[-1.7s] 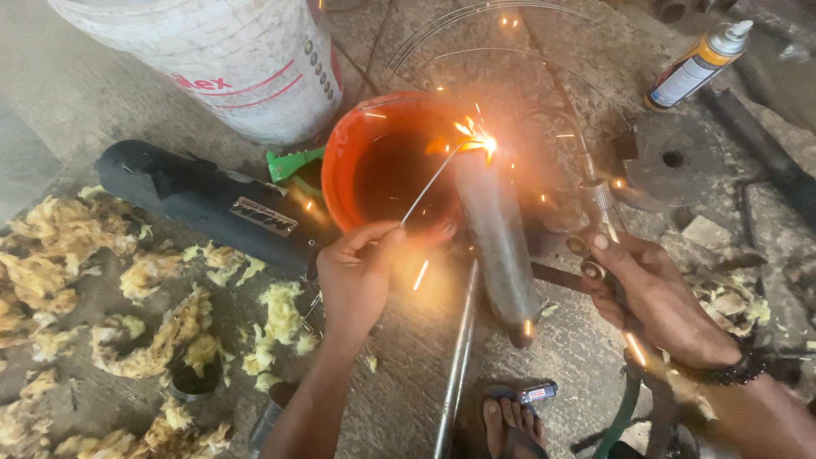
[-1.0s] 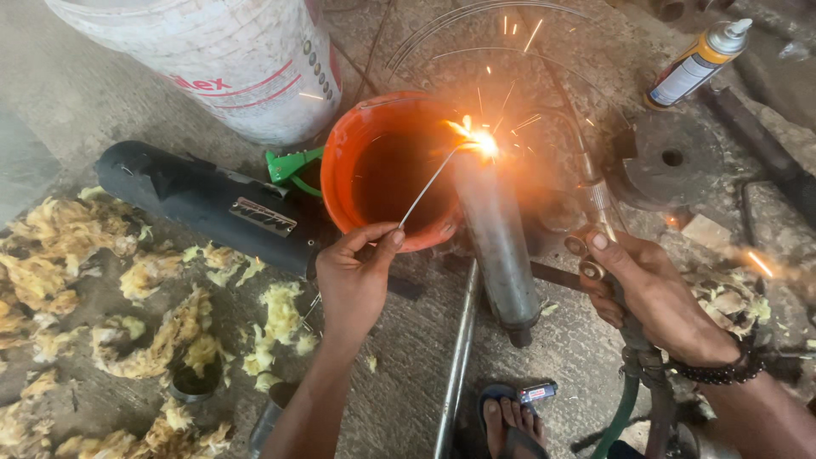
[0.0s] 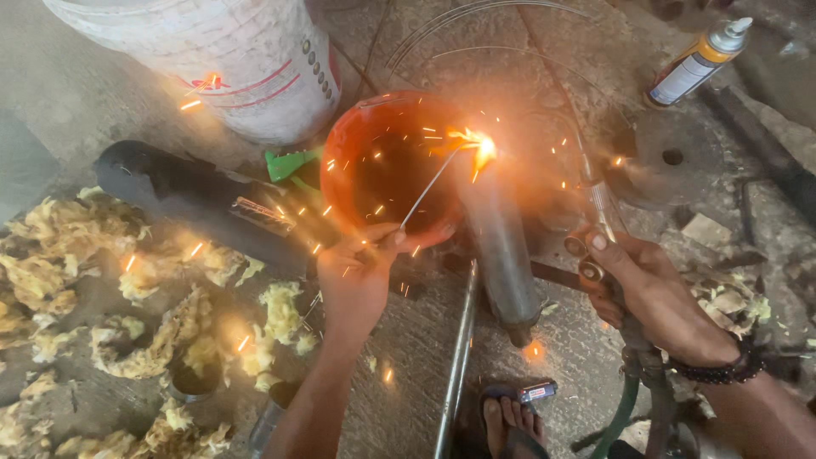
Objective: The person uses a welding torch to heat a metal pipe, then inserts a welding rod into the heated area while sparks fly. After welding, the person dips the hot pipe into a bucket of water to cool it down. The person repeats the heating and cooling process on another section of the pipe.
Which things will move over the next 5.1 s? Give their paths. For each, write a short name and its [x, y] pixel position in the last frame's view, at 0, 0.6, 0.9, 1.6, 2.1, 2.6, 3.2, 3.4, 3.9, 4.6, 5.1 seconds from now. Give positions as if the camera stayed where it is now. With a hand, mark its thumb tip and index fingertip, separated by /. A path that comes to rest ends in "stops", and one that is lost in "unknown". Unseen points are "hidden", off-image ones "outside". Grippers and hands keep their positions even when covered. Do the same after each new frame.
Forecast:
silver cylindrical muffler pipe: [498, 242] [498, 242] [498, 242] [498, 242] [498, 242] [498, 242] [496, 233] [494, 228] [532, 199] [572, 211] [574, 237]
gas welding torch with hoses: [602, 217] [601, 217] [601, 218] [632, 206] [756, 212] [669, 221] [627, 234] stops
thin welding rod: [427, 189] [428, 189] [430, 188] [412, 193] [356, 324] [334, 336] [308, 355] stops
left hand: [398, 241]/[403, 236] [400, 243]/[403, 237] [403, 239]/[406, 233] [386, 254]/[387, 243] [326, 358]/[331, 351] [309, 365]/[310, 356] [243, 397]/[249, 383] [240, 418]/[243, 398] [226, 407]/[228, 382] [183, 431]/[198, 403] [216, 416]/[218, 392]
right hand: [593, 245]/[564, 258] [592, 246]/[567, 260] [593, 247]/[576, 263] [631, 249]/[599, 256] [732, 220]/[712, 235] [648, 220]/[654, 246] [497, 292]/[527, 229] [481, 282]/[509, 228] [528, 299]/[568, 221] [578, 267]/[640, 203] [561, 299]/[620, 224]

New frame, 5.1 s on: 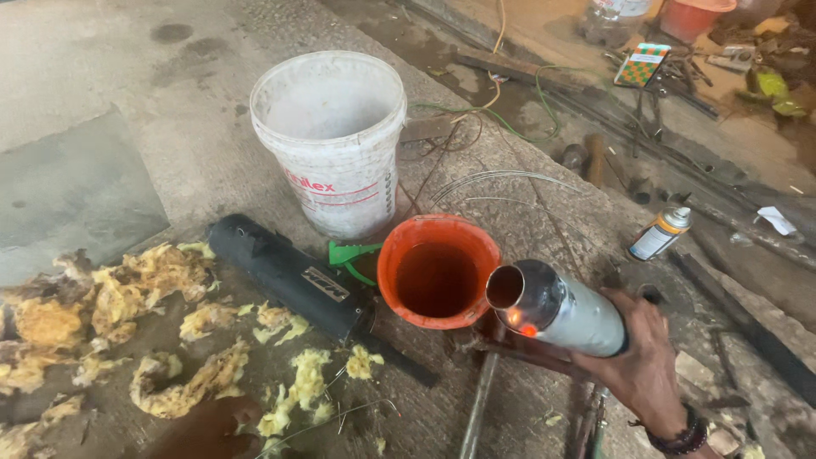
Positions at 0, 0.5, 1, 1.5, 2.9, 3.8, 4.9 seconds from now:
silver cylindrical muffler pipe: [576, 317] [459, 364] [355, 350] [323, 275] [363, 258] [363, 260] [345, 251]
left hand: [259, 442]/[261, 424] outside/[413, 376] [398, 386]/[353, 364] [369, 304]/[349, 280] [408, 277]/[398, 258] [405, 275]/[397, 263] [383, 269]/[380, 253]
right hand: [568, 360]/[605, 303] [443, 402]/[440, 375] [460, 300]/[451, 298] [450, 254]/[458, 266] [458, 243]/[459, 252] [456, 251]/[455, 255] [446, 242]/[448, 249]

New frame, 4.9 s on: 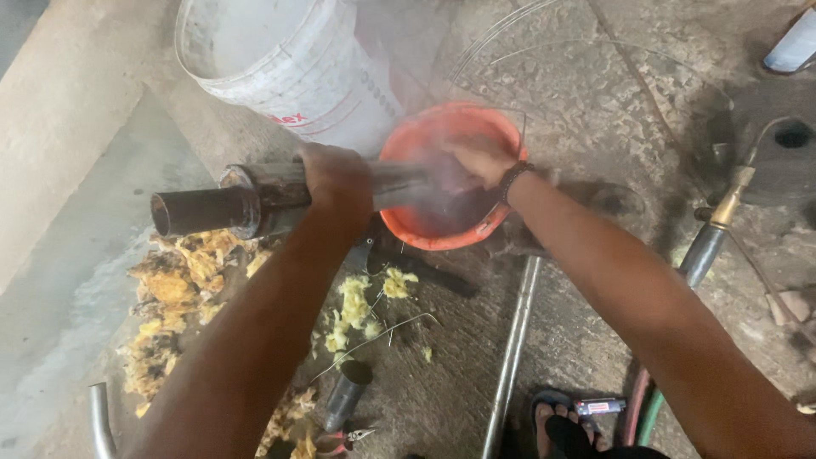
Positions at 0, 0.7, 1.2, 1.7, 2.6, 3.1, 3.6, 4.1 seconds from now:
silver cylindrical muffler pipe: [312, 191] [308, 194] [311, 198] [307, 206] [450, 276] [465, 273] [383, 269] [314, 266]
left hand: [351, 203]/[347, 184] [352, 203]/[344, 193] [352, 212]/[344, 197] [343, 236]/[327, 206] [396, 210]/[403, 204] [447, 170]/[446, 189] [411, 298]/[401, 261] [332, 306]/[308, 260]
right hand: [432, 144]/[442, 149] [437, 155]/[455, 162] [448, 144]/[460, 149] [451, 144]/[453, 153] [439, 275]/[440, 246] [453, 281]/[457, 253] [411, 264]/[405, 254] [446, 183]/[460, 187]

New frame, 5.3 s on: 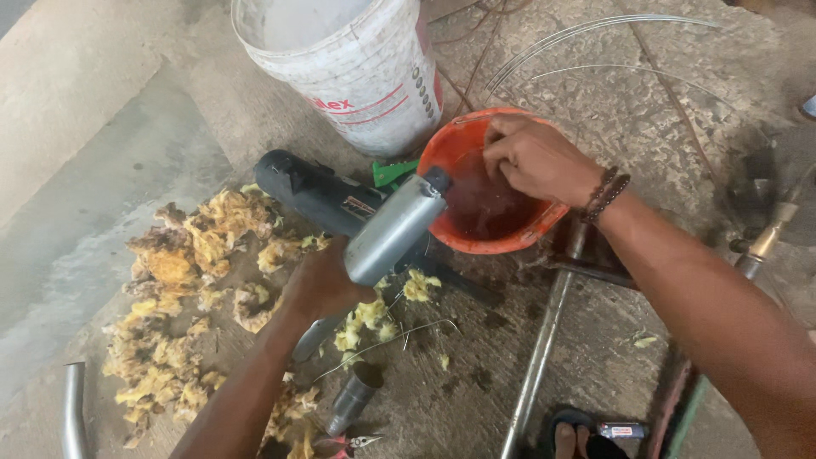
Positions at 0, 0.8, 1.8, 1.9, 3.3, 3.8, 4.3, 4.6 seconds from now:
silver cylindrical muffler pipe: [366, 261] [371, 260] [287, 155] [282, 143] [372, 105] [267, 163] [320, 168] [377, 161]
left hand: [384, 299]/[354, 254] [394, 296]/[363, 252] [352, 187]/[320, 153] [349, 170]/[316, 137] [395, 113]/[371, 108] [293, 180]/[270, 148] [337, 172]/[306, 157] [402, 154]/[363, 142]
right hand: [499, 175]/[485, 178] [423, 163]/[427, 189] [498, 178]/[507, 187] [497, 180]/[507, 186] [436, 227]/[428, 149] [428, 262]/[412, 229] [370, 105]/[377, 130] [277, 61]/[288, 102]

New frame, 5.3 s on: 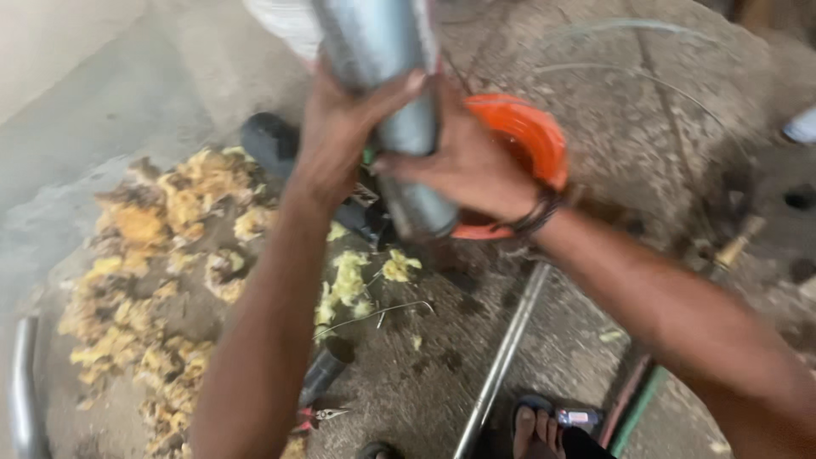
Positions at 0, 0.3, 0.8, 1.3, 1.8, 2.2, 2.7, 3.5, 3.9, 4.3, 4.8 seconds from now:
silver cylindrical muffler pipe: [391, 96] [385, 232] [453, 252] [494, 275] [489, 271] [492, 273] [492, 273] [469, 264] stops
gas welding torch with hoses: [720, 265] [720, 265] [720, 265] [720, 265] [720, 265] [720, 265] [720, 265] [720, 265] [722, 269] [741, 273] hidden
thin welding rod: [376, 312] [376, 312] [376, 312] [376, 312] [376, 312] [376, 312] [376, 312] [376, 312] [379, 307] [368, 322] [354, 322]
left hand: [425, 96]/[397, 58] [423, 276]/[382, 212] [486, 285]/[426, 237] [495, 307]/[470, 259] [508, 323]/[462, 272] [497, 327]/[470, 285] [445, 358]/[442, 331] [372, 274]/[369, 242] [373, 329]/[372, 319] [342, 360]/[335, 363] [338, 389]/[335, 365]
right hand: [377, 174]/[400, 90] [440, 291]/[429, 243] [457, 338]/[467, 286] [477, 333]/[482, 298] [482, 338]/[488, 301] [491, 344]/[496, 291] [545, 327]/[553, 266] [714, 250]/[746, 236] [702, 263]/[717, 280] [715, 267]/[747, 270] [527, 424]/[539, 427]

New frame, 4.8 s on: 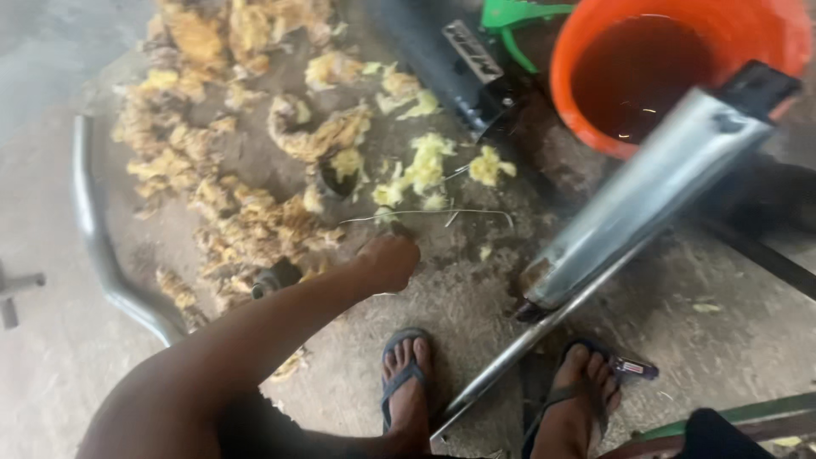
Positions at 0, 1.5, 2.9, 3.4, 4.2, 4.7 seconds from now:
gas welding torch with hoses: hidden outside [742, 339] [729, 337] [712, 325] outside
small patterned lighter: [634, 368] [719, 259] [652, 224] [642, 220] [627, 220] [636, 300]
left hand: [401, 275]/[401, 251] [737, 295]/[761, 291] [640, 211]/[675, 224] [634, 196]/[661, 210] [612, 203]/[649, 221] [676, 368]/[676, 333]
right hand: [577, 359]/[584, 363] outside [696, 365]/[681, 336] [684, 364]/[683, 363] [672, 355]/[672, 354] [763, 364]/[758, 315]

